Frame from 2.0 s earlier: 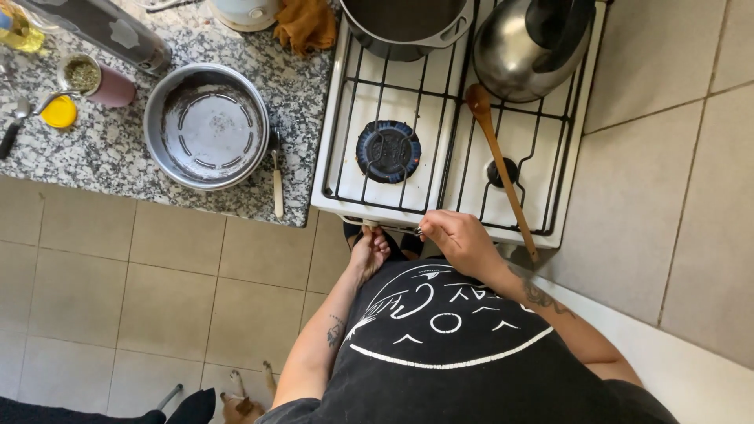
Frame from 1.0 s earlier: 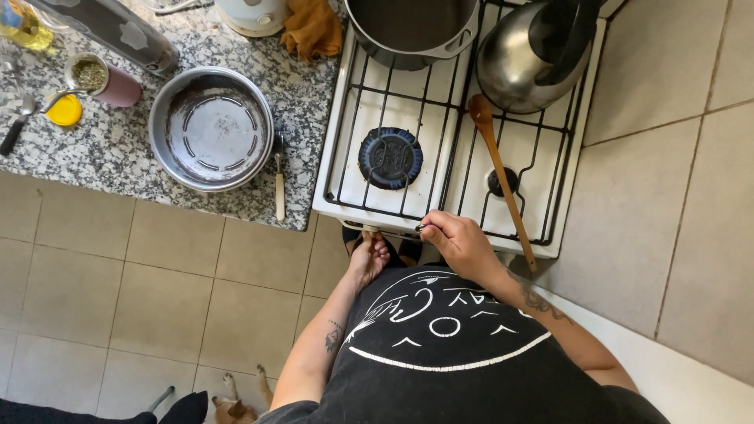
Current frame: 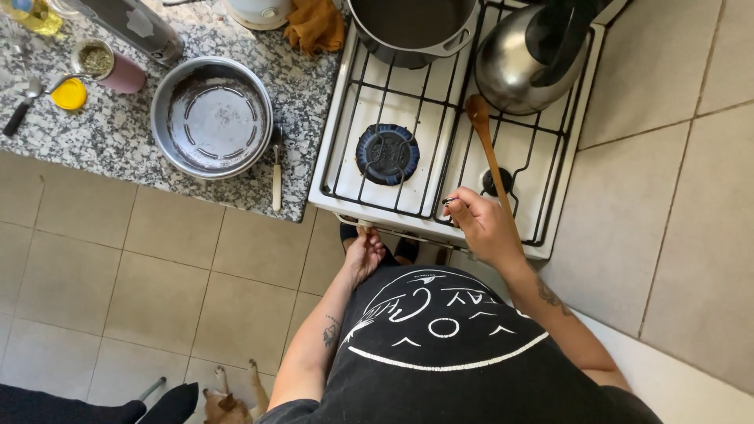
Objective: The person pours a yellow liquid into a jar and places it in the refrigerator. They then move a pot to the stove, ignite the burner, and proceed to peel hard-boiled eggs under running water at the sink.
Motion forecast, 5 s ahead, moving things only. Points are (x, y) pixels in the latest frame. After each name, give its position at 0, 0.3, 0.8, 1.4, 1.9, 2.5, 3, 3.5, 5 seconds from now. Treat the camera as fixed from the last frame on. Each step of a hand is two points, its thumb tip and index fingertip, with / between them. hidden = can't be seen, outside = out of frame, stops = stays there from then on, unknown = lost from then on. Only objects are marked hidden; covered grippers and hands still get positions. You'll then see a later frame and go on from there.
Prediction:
purple lighter: (448, 203) (452, 193) (486, 53) (490, 50) (490, 127) (497, 142) (303, 248) (202, 235) hidden
gray two-handled pot: (413, 24) (413, 24) (413, 24) (420, 48) (408, 119) (414, 139) (414, 145) (414, 145) hidden
white kitchen drawer: hidden hidden hidden hidden hidden hidden (223, 208) (175, 225) hidden
left hand: (359, 225)/(374, 230) (359, 228)/(378, 233) outside outside (321, 109)/(316, 96) (326, 162)/(314, 144) (212, 216)/(214, 200) (200, 261)/(198, 237) outside
right hand: (449, 199)/(449, 220) (454, 193)/(452, 213) (473, 37)/(474, 43) (464, 68)/(478, 49) (460, 148)/(476, 131) (472, 159)/(484, 146) (295, 255)/(304, 236) (211, 241)/(201, 229) outside

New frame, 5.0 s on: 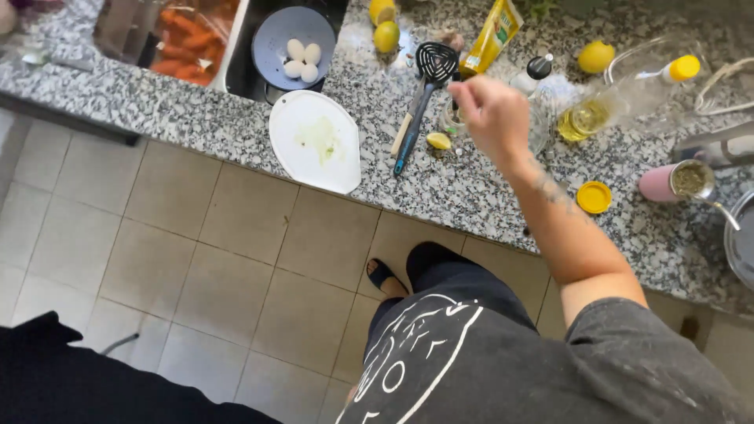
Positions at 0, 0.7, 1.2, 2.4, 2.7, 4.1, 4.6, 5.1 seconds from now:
yellow mayonnaise pouch: (492, 38) (483, 26) outside hidden hidden hidden hidden hidden
left hand: (359, 386)/(360, 383) (294, 287)/(294, 286) (280, 239)/(284, 237) (239, 365)/(244, 364) (324, 349)/(326, 346) (288, 346)/(306, 371) (167, 385)/(179, 388) outside
right hand: (454, 86)/(462, 113) (504, 15)/(506, 23) outside (50, 218)/outside outside (45, 393)/outside (65, 349)/(49, 364) outside

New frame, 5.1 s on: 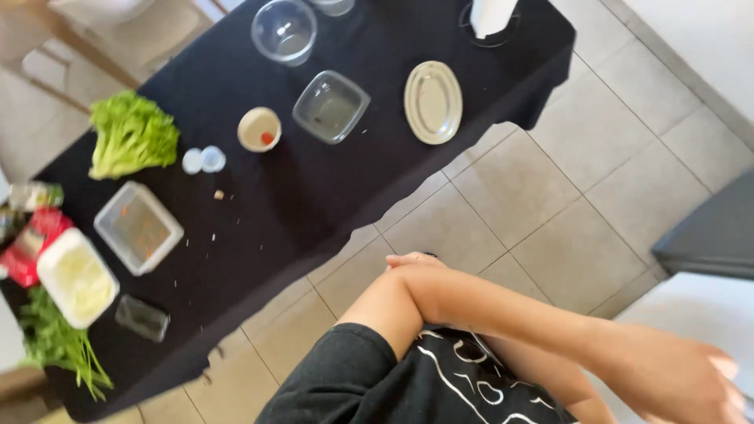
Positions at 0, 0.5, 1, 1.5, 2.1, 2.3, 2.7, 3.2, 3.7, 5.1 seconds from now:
oval metal plate: (432, 102) (439, 109) (557, 229) outside outside outside outside outside outside outside
left hand: (676, 415)/(689, 423) (442, 119)/(426, 120) (558, 264)/(555, 256) outside outside outside outside outside outside outside
right hand: (408, 281)/(392, 257) (615, 297)/(597, 310) outside outside outside outside outside outside outside outside

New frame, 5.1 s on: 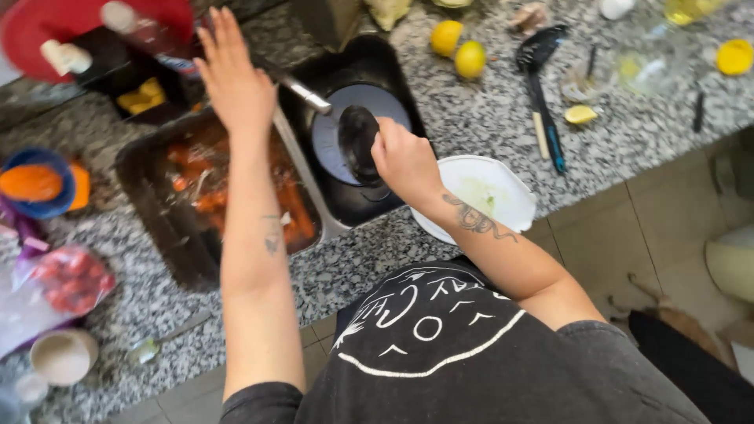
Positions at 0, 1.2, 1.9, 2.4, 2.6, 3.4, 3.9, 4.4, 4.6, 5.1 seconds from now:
oval metal plate: (360, 145) (481, 108) stops
white hard-boiled egg: (367, 125) (367, 125) hidden hidden hidden (368, 156) (363, 150) (370, 163) (376, 176) (380, 196)
left hand: (256, 77)/(225, 15) (240, 71)/(228, 16) (308, 215)/(298, 201) (357, 233)/(354, 215) (424, 224)/(433, 199) (354, 172)/(353, 149) (354, 158)/(347, 140) (357, 174)/(350, 158) (365, 191)/(357, 178) (371, 230)/(361, 225)
right hand: (379, 138)/(378, 129) (464, 112)/(464, 110) (388, 104)/(377, 100) (410, 96)/(401, 87) (409, 99)/(403, 87) (385, 150)/(367, 147) (366, 153)/(355, 138) (378, 167)/(357, 149) (383, 183)/(359, 164) (393, 213)/(372, 179)

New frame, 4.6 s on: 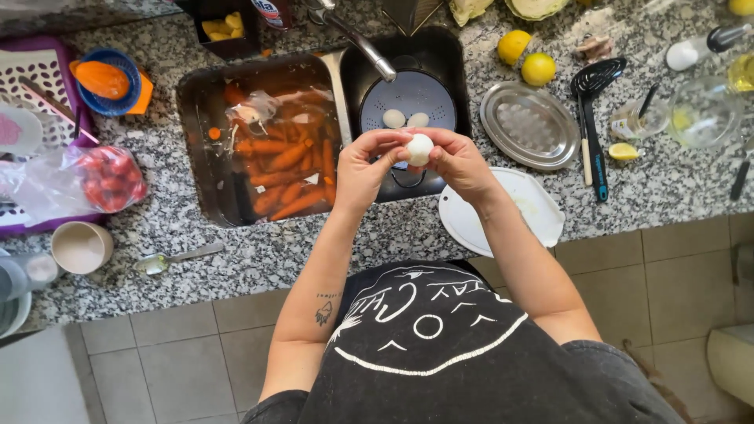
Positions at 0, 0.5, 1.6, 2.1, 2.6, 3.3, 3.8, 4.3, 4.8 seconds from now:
white hard-boiled egg: (418, 150) (419, 177) (414, 122) (408, 107) (390, 90) (391, 89) (394, 95) (394, 93) (387, 89)
left hand: (412, 150)/(408, 136) (411, 183)/(404, 175) (408, 128)/(404, 130) (326, 35)/outside outside outside (382, 88)/(381, 74) (392, 96)/(390, 92) (383, 95)/(377, 81)
right hand: (430, 148)/(410, 128) (430, 180)/(417, 146) (423, 126)/(412, 110) (415, 106)/(407, 97) (398, 89)/(392, 82) (399, 86)/(393, 78) (406, 91)/(393, 85) (409, 92)/(395, 87) (393, 99)/(393, 80)

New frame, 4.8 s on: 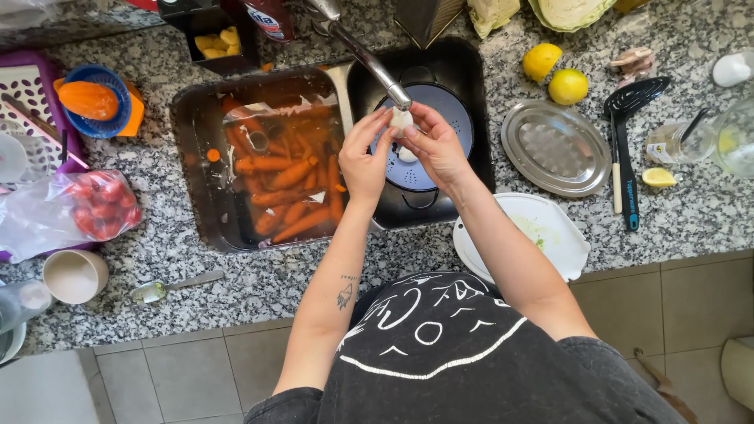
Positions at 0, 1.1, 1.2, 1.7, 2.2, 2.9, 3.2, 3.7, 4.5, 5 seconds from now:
left hand: (396, 127)/(390, 112) (400, 124)/(388, 104) (401, 123)/(389, 107) (401, 121)/(388, 112) (395, 120)/(387, 109) (398, 119)/(389, 104) (396, 126)/(384, 106) (399, 132)/(399, 114) stops
right hand: (406, 128)/(407, 105) (407, 129)/(411, 103) (412, 126)/(411, 105) (408, 125)/(409, 98) (409, 121)/(411, 94) (409, 123)/(410, 97) (406, 128)/(412, 100) (396, 150)/(414, 107) (397, 145)/(412, 112) (399, 141)/(416, 108)

